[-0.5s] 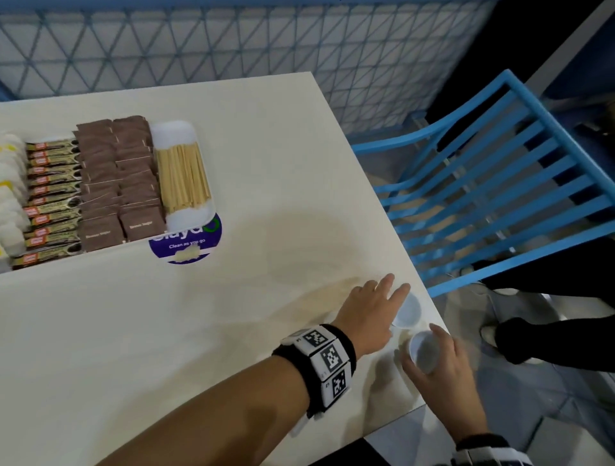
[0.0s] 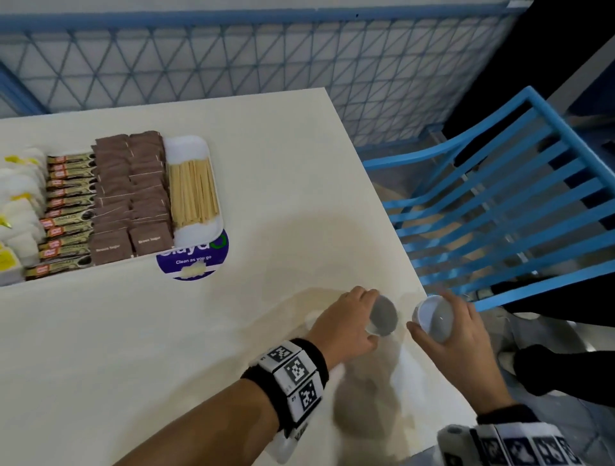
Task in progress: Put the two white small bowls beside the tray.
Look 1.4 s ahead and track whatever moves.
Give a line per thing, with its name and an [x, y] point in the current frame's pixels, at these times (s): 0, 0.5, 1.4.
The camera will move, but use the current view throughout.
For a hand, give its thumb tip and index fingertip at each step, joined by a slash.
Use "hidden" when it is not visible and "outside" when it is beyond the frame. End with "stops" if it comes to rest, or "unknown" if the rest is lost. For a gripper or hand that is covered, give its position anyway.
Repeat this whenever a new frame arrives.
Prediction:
small white bowl: [381, 316] [242, 210] [234, 193]
small white bowl: [433, 318] [298, 174] [227, 158]
left hand: [377, 332]/[378, 287] [253, 224]/[227, 191] [243, 209]/[226, 183]
right hand: [408, 330]/[437, 292] [286, 191]/[304, 155] [229, 175]/[231, 140]

